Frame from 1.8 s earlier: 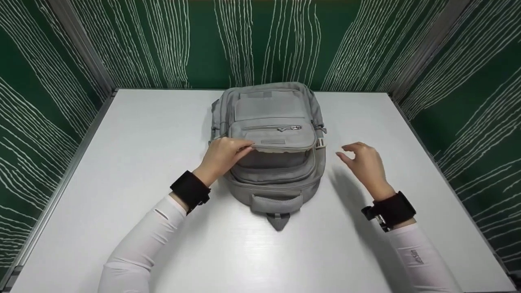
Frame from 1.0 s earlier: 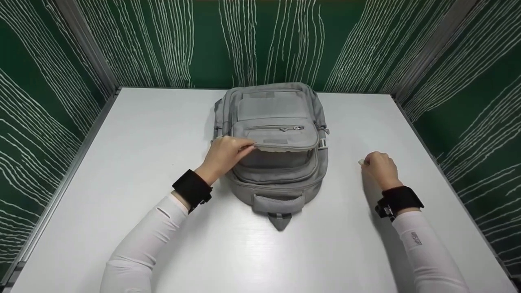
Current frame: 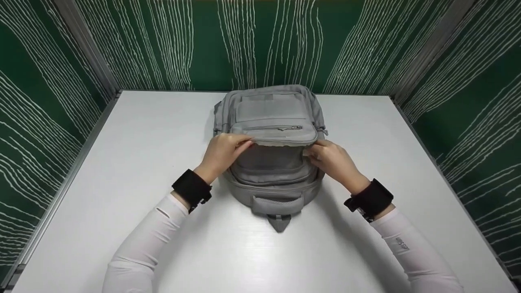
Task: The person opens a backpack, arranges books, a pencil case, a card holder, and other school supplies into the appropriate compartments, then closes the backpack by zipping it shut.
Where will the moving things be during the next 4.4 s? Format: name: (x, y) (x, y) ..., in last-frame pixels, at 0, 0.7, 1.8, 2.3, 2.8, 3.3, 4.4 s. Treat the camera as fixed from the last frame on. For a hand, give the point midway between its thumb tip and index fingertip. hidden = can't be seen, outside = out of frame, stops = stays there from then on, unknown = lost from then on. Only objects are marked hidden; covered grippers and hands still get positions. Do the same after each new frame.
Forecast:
left hand: (263, 139) (262, 135) (263, 148) (262, 159) (233, 135) (238, 133) (240, 161)
right hand: (319, 155) (293, 142) (302, 146) (299, 161) stops

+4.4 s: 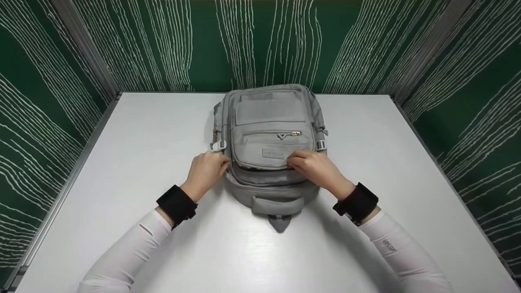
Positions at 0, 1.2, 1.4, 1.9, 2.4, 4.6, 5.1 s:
gray backpack: (271, 148) (269, 148) (268, 149) (265, 148) (265, 148) (262, 143) (258, 145)
left hand: (240, 161) (249, 169) (247, 169) (252, 171) (251, 173) (244, 167) (246, 167)
right hand: (299, 163) (304, 162) (299, 163) (276, 167) (280, 164) (334, 132) (328, 153)

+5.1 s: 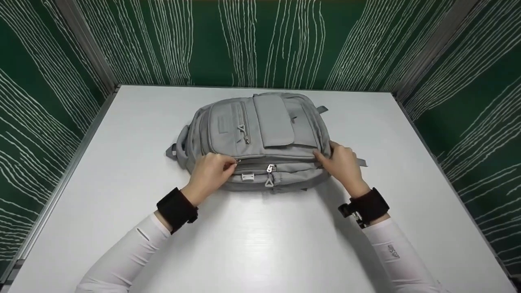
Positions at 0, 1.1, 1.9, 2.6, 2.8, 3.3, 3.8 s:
gray backpack: (259, 141) (253, 143) (262, 143) (266, 147) (268, 147) (270, 145) hidden
left hand: (246, 163) (237, 137) (245, 148) (252, 149) (240, 137) (247, 139) unknown
right hand: (330, 150) (301, 164) (311, 154) (321, 132) (304, 144) (310, 138) unknown

